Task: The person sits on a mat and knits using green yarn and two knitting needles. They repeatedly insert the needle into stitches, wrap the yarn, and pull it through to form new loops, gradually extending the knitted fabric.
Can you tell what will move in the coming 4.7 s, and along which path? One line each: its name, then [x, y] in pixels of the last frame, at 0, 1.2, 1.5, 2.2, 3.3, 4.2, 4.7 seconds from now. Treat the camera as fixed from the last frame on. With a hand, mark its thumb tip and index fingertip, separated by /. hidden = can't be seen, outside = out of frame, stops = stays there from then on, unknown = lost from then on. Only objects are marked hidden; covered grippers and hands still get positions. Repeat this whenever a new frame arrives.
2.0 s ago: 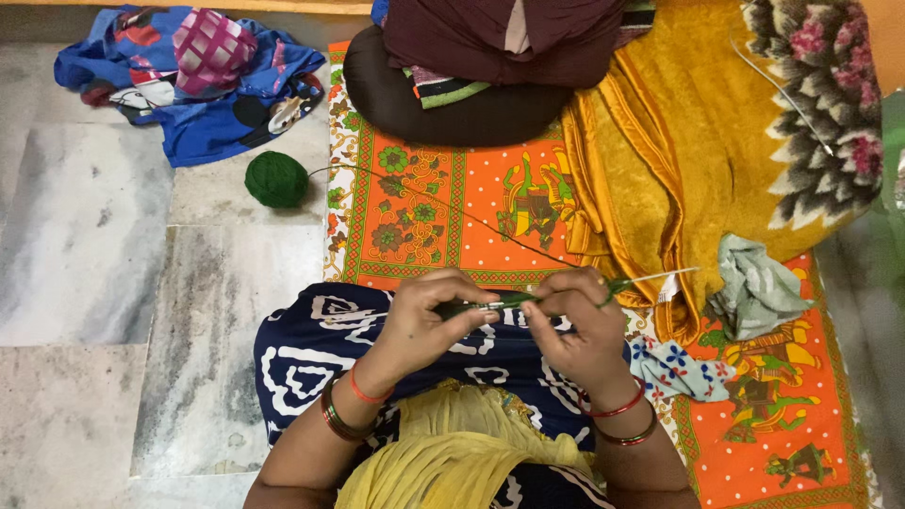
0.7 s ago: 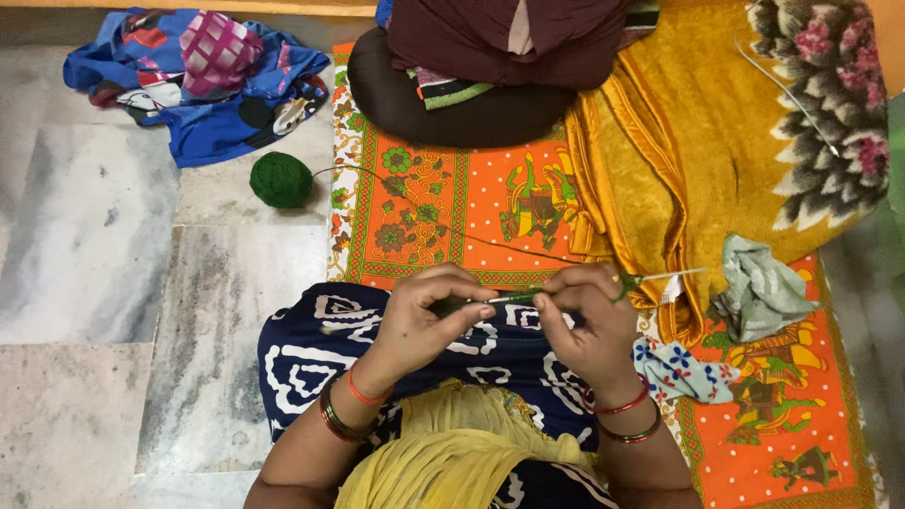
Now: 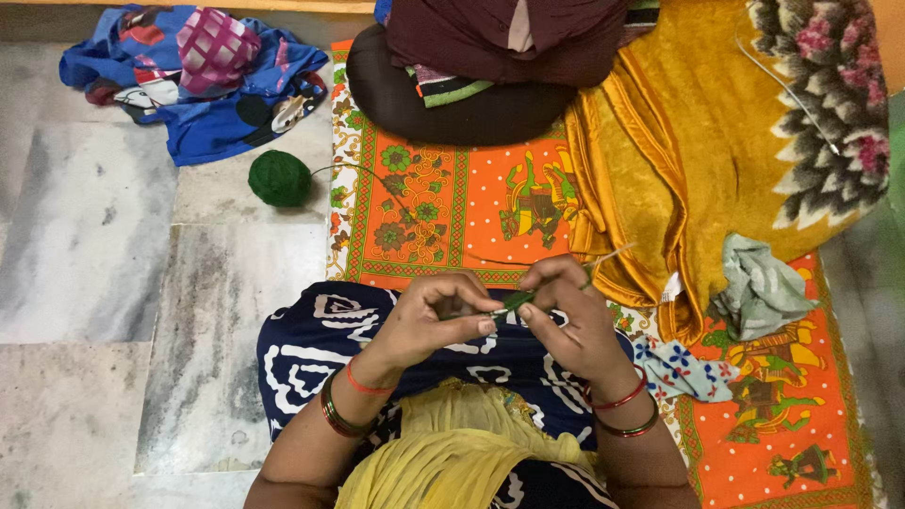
metal knitting needle: [552, 286] [544, 293] [559, 293] [593, 277] [595, 278] [559, 315] [574, 301]
green knitted piece: [516, 301] [511, 308] [515, 297] [489, 314] [509, 302] [509, 316] [521, 298]
left hand: [489, 326]/[495, 312] [484, 328]/[487, 311] [499, 308]/[488, 302] [511, 325]/[502, 315] [492, 310]/[494, 298] [483, 326]/[487, 312] [491, 304]/[494, 288]
right hand: [521, 311]/[535, 316] [515, 316]/[534, 321] [523, 295]/[535, 298] [501, 323]/[520, 324] [522, 300]/[537, 311] [520, 312]/[538, 321] [539, 298]/[556, 311]

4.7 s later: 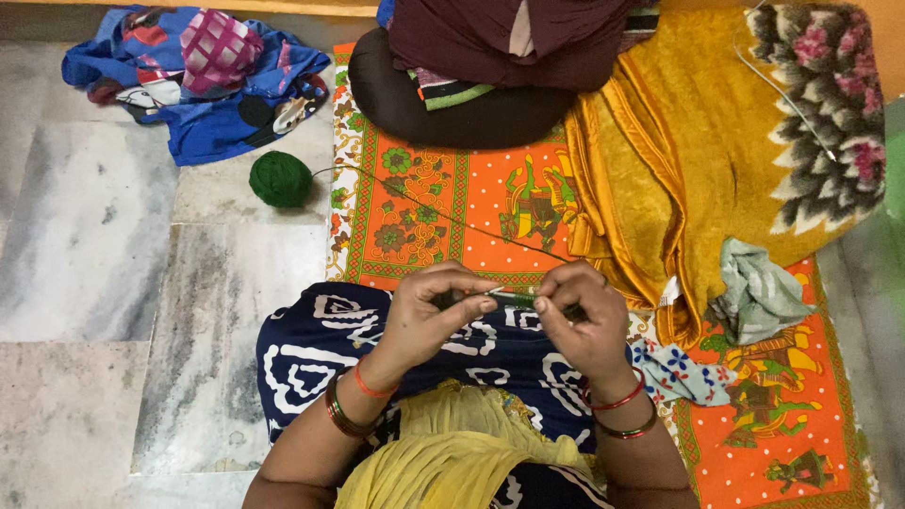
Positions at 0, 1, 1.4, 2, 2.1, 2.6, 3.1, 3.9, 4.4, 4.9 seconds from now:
metal knitting needle: [573, 303] [571, 300] [580, 302] [556, 302] [564, 301] [575, 303] [575, 302] [574, 302] [541, 315] [569, 303]
green knitted piece: [520, 300] [514, 299] [517, 301] [514, 315] [510, 316] [518, 303] [487, 321] [517, 301] [488, 321] [509, 302]
left hand: [491, 305]/[493, 290] [489, 305]/[475, 302] [488, 313]/[492, 298] [488, 327]/[489, 314] [483, 329]/[488, 316] [490, 311]/[493, 295] [514, 330]/[503, 320] [489, 310]/[494, 293] [508, 336]/[503, 319] [490, 309]/[477, 304]
right hand: [538, 299]/[555, 313] [526, 306]/[538, 308] [535, 305]/[549, 315] [517, 325]/[539, 332] [522, 318]/[542, 325] [539, 302]/[555, 314] [487, 340]/[508, 339] [536, 300]/[554, 314] [487, 339]/[506, 335] [527, 307]/[543, 310]

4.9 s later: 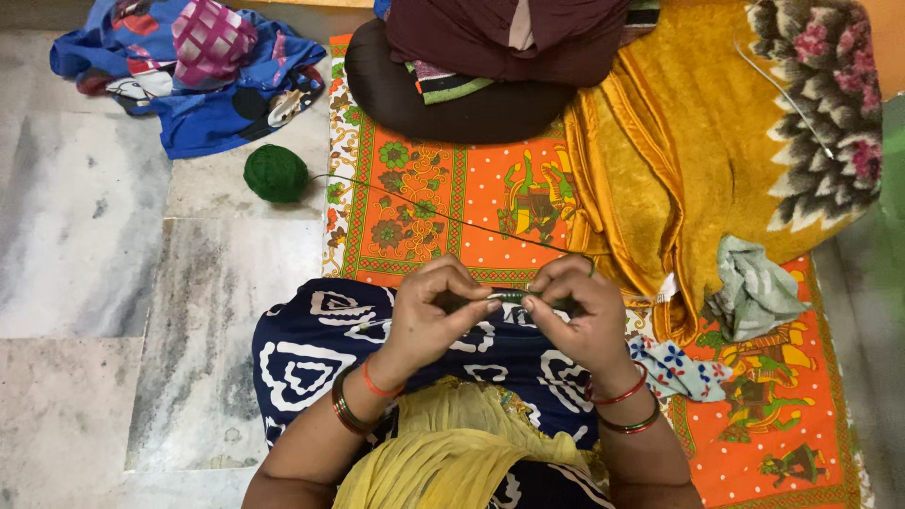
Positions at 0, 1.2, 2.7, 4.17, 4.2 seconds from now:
metal knitting needle: [573, 300] [512, 306] [573, 308] stops
left hand: [493, 305]/[480, 300] [512, 322]/[502, 313] [497, 319]/[498, 310] [499, 314]/[509, 295] [498, 314]/[510, 294]
right hand: [529, 303]/[546, 307] [517, 354]/[541, 353] [507, 310]/[528, 320] [538, 296]/[550, 303] [545, 293]/[555, 302]

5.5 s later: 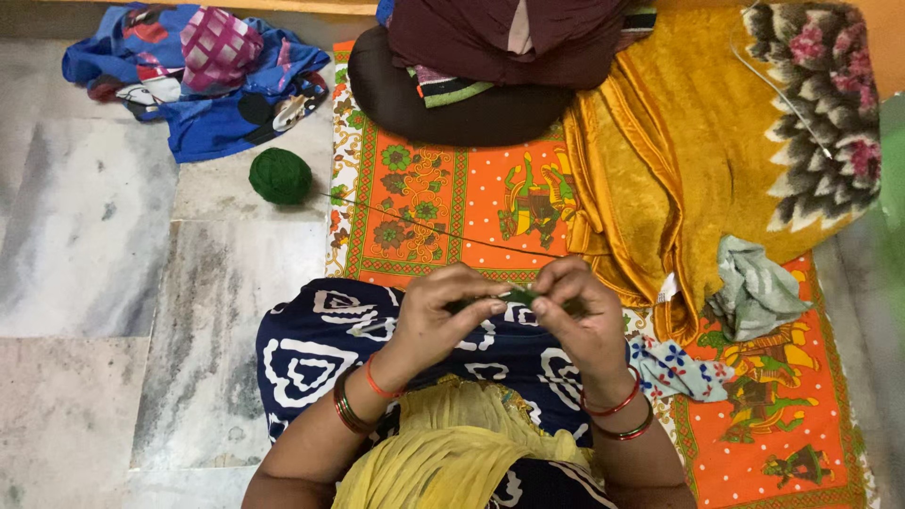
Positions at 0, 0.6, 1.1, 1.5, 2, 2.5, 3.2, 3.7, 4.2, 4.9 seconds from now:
green knitted piece: [522, 296] [493, 321] [517, 298] [520, 301] [496, 323] [513, 303] [522, 296] [512, 309] stops
left hand: [497, 309]/[503, 291] [513, 336]/[506, 321] [498, 306]/[487, 297] [492, 306]/[498, 292] [513, 338]/[508, 325] [496, 310]/[486, 303] [493, 299]/[501, 282] [499, 320]/[500, 309] [490, 325]/[493, 314] [496, 318]/[498, 304]
right hand: [536, 306]/[548, 310] [496, 337]/[513, 334] [530, 311]/[546, 309] [539, 304]/[553, 316] [492, 340]/[512, 337] [527, 313]/[545, 311] [542, 296]/[555, 305] [514, 320]/[532, 321] [523, 320]/[540, 320] [518, 313]/[538, 319]

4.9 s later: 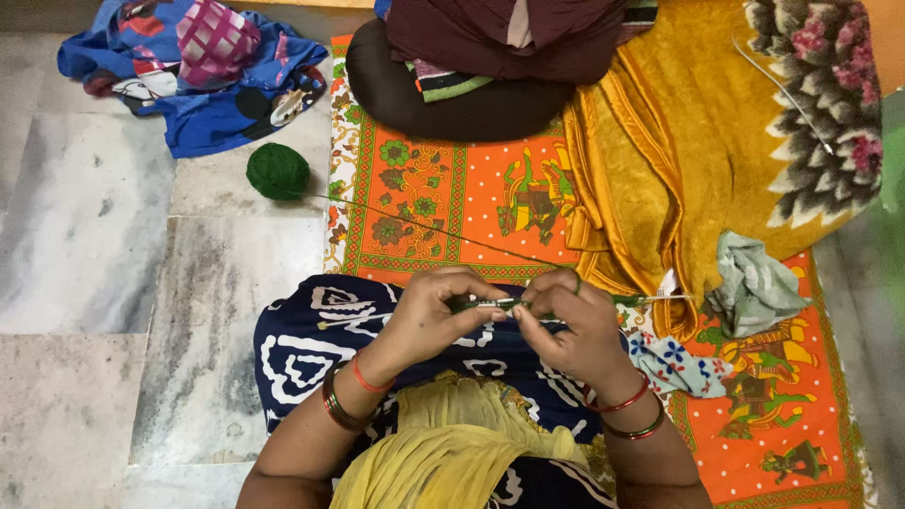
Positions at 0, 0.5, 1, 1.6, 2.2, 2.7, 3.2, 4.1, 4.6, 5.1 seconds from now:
metal knitting needle: [587, 300] [563, 306] [577, 283] [565, 288] [570, 290] [543, 291] [569, 300] [557, 320] [557, 306] [564, 304]
metal knitting needle: [441, 307] [443, 314] [430, 305] [417, 304] [427, 305] [432, 303] [432, 313] [440, 322] [435, 316] [429, 320]
green knitted piece: [509, 304] [514, 318] [528, 289] [515, 287] [522, 293] [502, 286] [502, 310] [504, 331] [501, 307] [510, 304]
left hand: [496, 316]/[498, 301] [489, 324]/[499, 311] [499, 306]/[504, 287] [506, 297]/[502, 283] [495, 303]/[509, 288] [471, 287]/[477, 275] [492, 318]/[495, 304] [482, 333]/[485, 320] [487, 311]/[476, 307] [484, 309]/[488, 296]
right hand: [518, 310]/[538, 316] [527, 321]/[547, 323] [556, 283]/[567, 276] [526, 286]/[529, 283] [541, 287]/[550, 286] [508, 287]/[525, 290] [511, 315]/[527, 310] [515, 328]/[534, 329] [514, 310]/[528, 311] [526, 304]/[542, 313]

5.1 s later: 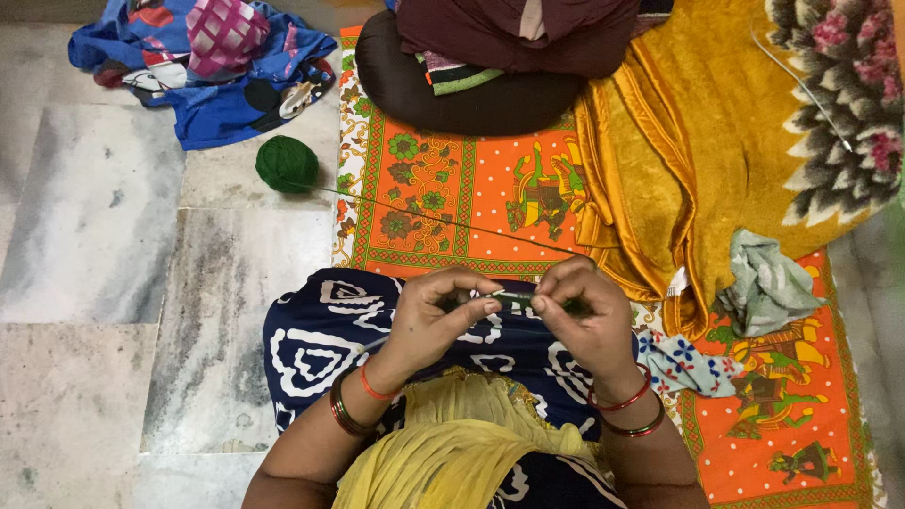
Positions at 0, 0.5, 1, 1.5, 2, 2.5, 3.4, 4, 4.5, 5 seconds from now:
metal knitting needle: [573, 301] [553, 312] [581, 286] [583, 299] [544, 300] [571, 301] [544, 305] [568, 301] [584, 301] [547, 308]
green knitted piece: [518, 300] [511, 318] [513, 304] [519, 299] [493, 321] [517, 299] [491, 319] [520, 303] [511, 311] [503, 311]
left hand: [492, 305]/[495, 291] [506, 328]/[503, 316] [492, 312]/[490, 302] [489, 309]/[494, 295] [511, 342]/[524, 301] [502, 307]/[487, 301] [512, 332]/[520, 306] [503, 311]/[509, 295] [502, 324]/[503, 308] [506, 319]/[506, 313]
right hand: [534, 301]/[550, 309] [524, 326]/[531, 327] [530, 308]/[544, 309] [539, 303]/[556, 311] [499, 350]/[518, 351] [533, 308]/[548, 307] [492, 349]/[514, 350] [532, 308]/[549, 312] [519, 317]/[540, 322] [507, 325]/[522, 326]

